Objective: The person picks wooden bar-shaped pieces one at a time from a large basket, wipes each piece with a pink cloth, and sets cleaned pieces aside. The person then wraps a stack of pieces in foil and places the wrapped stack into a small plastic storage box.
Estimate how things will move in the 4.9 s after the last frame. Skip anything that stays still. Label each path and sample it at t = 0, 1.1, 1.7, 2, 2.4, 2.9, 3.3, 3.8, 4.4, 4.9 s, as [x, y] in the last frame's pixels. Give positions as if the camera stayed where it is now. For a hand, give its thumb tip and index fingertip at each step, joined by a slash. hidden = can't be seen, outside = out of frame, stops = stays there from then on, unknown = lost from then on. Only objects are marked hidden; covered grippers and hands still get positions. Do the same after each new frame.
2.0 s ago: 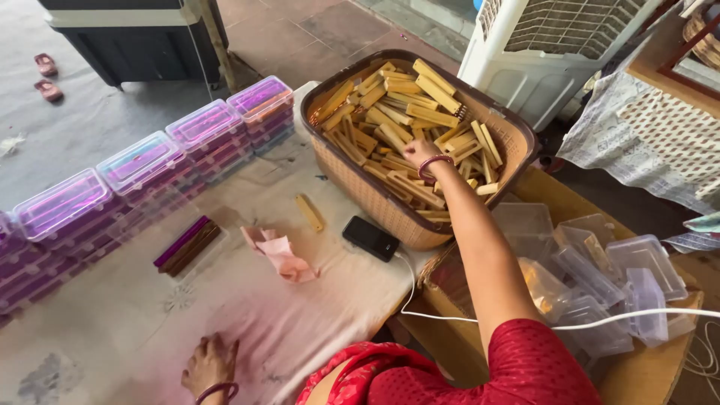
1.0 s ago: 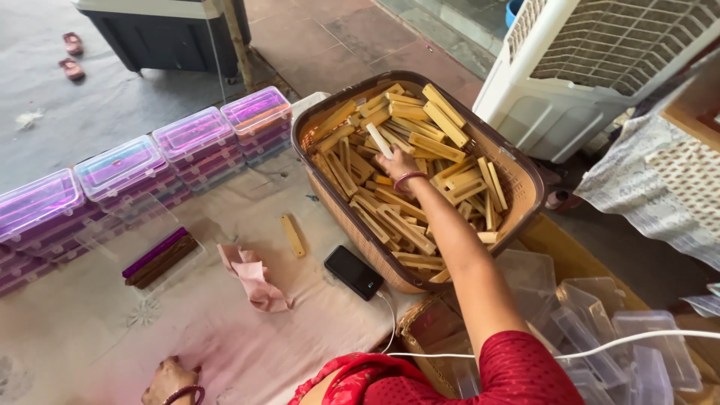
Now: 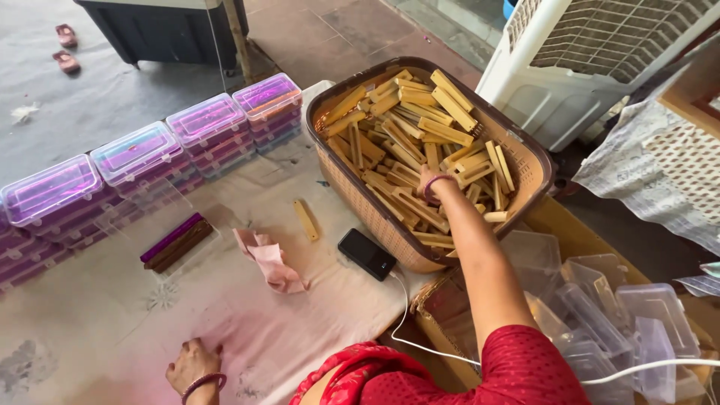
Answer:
pink cloth: [271, 262] [271, 262] [287, 261] [268, 242] [180, 298] [190, 292] [188, 297] [189, 301] [184, 302] [182, 306]
yellow wooden bar: hidden [195, 312] [195, 312] [203, 308] [197, 307] [198, 308] [211, 309] [229, 290] [239, 287] [240, 293]
left hand: [221, 345]/[198, 344] [216, 349]/[199, 330] [213, 338]/[195, 312] [211, 325]/[202, 311] [192, 304]/[207, 299] [201, 307]/[208, 302] [210, 303]/[220, 303] [209, 308]/[220, 305] [215, 305]/[224, 304] [208, 304]/[217, 301]
right hand: [421, 187]/[424, 170] [244, 291]/[230, 264] [302, 255]/[304, 247] [280, 230]/[288, 221] [198, 287]/[202, 271] [212, 294]/[204, 274] [211, 308]/[200, 290] [229, 310]/[202, 308] [210, 320]/[199, 310] [213, 313]/[207, 311]

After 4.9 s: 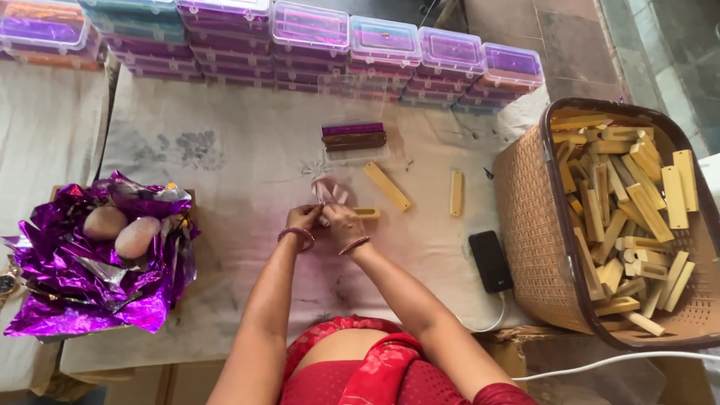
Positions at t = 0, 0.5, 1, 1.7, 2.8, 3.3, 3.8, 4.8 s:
pink cloth: [328, 195] [346, 192] [388, 194] [361, 195] [332, 191] [353, 187] [345, 185] [343, 182]
yellow wooden bar: [356, 214] [334, 217] [344, 217] [365, 223] [355, 201] [333, 209] stops
yellow wooden bar: [387, 186] [387, 186] [387, 186] [343, 225] hidden [332, 219] stops
left hand: [321, 204]/[326, 207] [320, 207]/[320, 209] [317, 210]/[318, 210] [333, 215]/[332, 202] [332, 231]/[322, 199] [335, 233]/[318, 190] stops
right hand: [328, 215]/[325, 210] [341, 210]/[336, 205] [389, 198]/[393, 188] [375, 191]/[371, 181] [335, 212]/[331, 192] [351, 214]/[350, 185] [361, 203]/[354, 198] [344, 199]/[334, 182]

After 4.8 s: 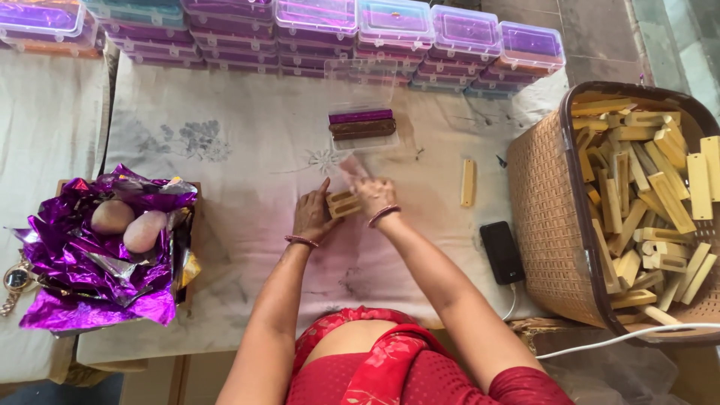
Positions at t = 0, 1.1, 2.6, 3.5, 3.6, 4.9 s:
pink cloth: [354, 171] [328, 187] [363, 182] [343, 182] [360, 180] [369, 186]
yellow wooden bar: [342, 199] [364, 193] [339, 198] [365, 193] [339, 199] [340, 196]
yellow wooden bar: [345, 209] [371, 204] [342, 208] [368, 202] [341, 209] [350, 206]
left hand: [342, 222]/[327, 178] [335, 223]/[320, 176] [336, 219]/[320, 179] [336, 221]/[324, 181] [334, 220]/[326, 183] [337, 203]/[341, 206]
right hand: [355, 188]/[344, 171] [352, 215]/[339, 208] [370, 188]/[365, 182] [344, 209]/[339, 205] [363, 203]/[360, 201] [388, 172]/[381, 173]

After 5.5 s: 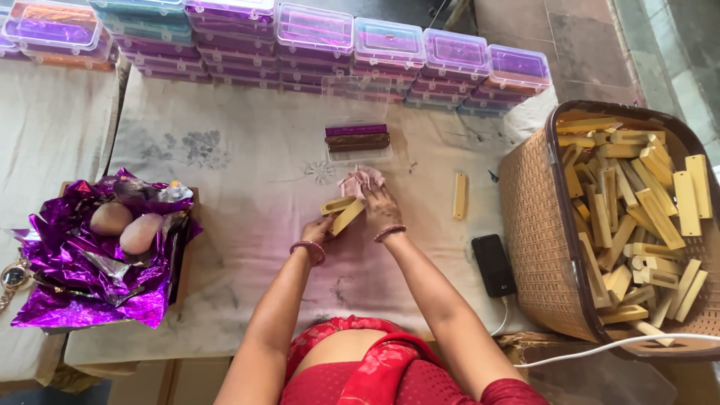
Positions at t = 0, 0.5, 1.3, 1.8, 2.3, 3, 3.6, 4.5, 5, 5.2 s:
pink cloth: [362, 182] [364, 191] [379, 190] [395, 193] [406, 199] [375, 183] [373, 207] [388, 184] [383, 171] [368, 170]
yellow wooden bar: [339, 204] [339, 204] [350, 195] [361, 201] [363, 195] [360, 202] [365, 194] [372, 201] [367, 210] [377, 201]
yellow wooden bar: [347, 217] [351, 220] [368, 247] stops
left hand: [333, 213]/[338, 218] [337, 216]/[341, 218] [340, 214]/[332, 194] [351, 216]/[344, 198] [345, 217]/[344, 209] [363, 185]/[362, 165] [364, 181]/[364, 162] [364, 205]/[360, 190] [368, 213]/[371, 206] [359, 213]/[358, 201]
right hand: [363, 199]/[362, 178] [384, 215]/[367, 192] [384, 209]/[378, 197] [393, 211]/[385, 203] [409, 214]/[422, 211] [374, 183]/[373, 175] [364, 193]/[368, 194] [393, 194]/[402, 181] [382, 179]/[390, 165] [398, 169]/[396, 164]

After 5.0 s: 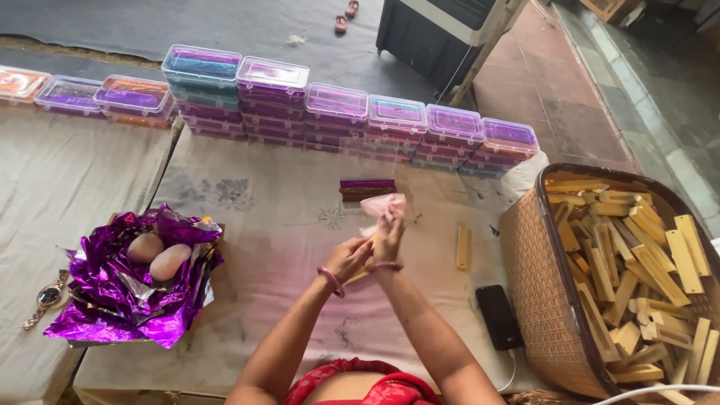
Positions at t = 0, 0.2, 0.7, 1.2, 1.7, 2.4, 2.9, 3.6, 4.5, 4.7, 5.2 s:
pink cloth: [384, 208] [370, 206] [363, 209] [374, 243] [352, 235] [348, 257] [337, 257] [364, 267] [344, 266] [355, 252] [351, 269]
yellow wooden bar: [369, 242] [378, 234] [353, 223] [366, 223] [341, 241] [338, 232] [326, 251] [329, 267] [315, 248] stops
yellow wooden bar: [359, 275] [359, 275] [359, 275] [359, 275] [359, 275] [359, 275] [359, 275] [346, 249] [322, 234] [329, 233] [323, 238]
left hand: [369, 243]/[373, 239] [361, 242]/[361, 233] [350, 225]/[353, 212] [358, 242]/[357, 230] [349, 243]/[338, 236] [341, 226]/[330, 207] [327, 238]/[322, 230] [326, 244]/[334, 251] [313, 224]/[314, 218] [331, 233]/[324, 222] [323, 230]/[322, 229]
right hand: [383, 215]/[391, 204] [397, 205]/[396, 201] [361, 221]/[365, 209] [363, 251]/[363, 245] [358, 254]/[357, 243] [346, 272]/[340, 265] [343, 270]/[341, 273] [354, 265]/[366, 263] [350, 257]/[349, 256] [347, 246]/[351, 238] [340, 271]/[342, 245]

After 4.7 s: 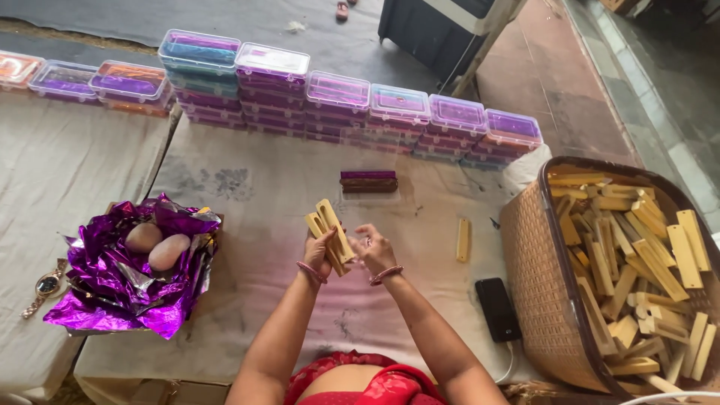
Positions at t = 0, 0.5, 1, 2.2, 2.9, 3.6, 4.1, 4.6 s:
pink cloth: [359, 247] [355, 265] [392, 222] [373, 248] [359, 231] [381, 228] [353, 230] [352, 228]
yellow wooden bar: [325, 244] [323, 241] [362, 246] [348, 255] [344, 256] [353, 255] [375, 239] [375, 236]
yellow wooden bar: [335, 231] [324, 232] [344, 208] [341, 204] [334, 205] [354, 207] [373, 210] [364, 209]
left hand: [334, 228]/[327, 216] [326, 224]/[325, 222] [346, 259]/[342, 241] [338, 259]/[336, 243] [342, 265]/[336, 247] [347, 261]/[345, 226] [349, 245]/[358, 249] [343, 245]/[353, 252]
right hand: [350, 241]/[354, 233] [344, 266]/[345, 240] [387, 234]/[378, 223] [353, 261]/[353, 234] [353, 262]/[349, 238] [364, 251]/[362, 235] [362, 252]/[356, 240] [342, 272]/[346, 234]

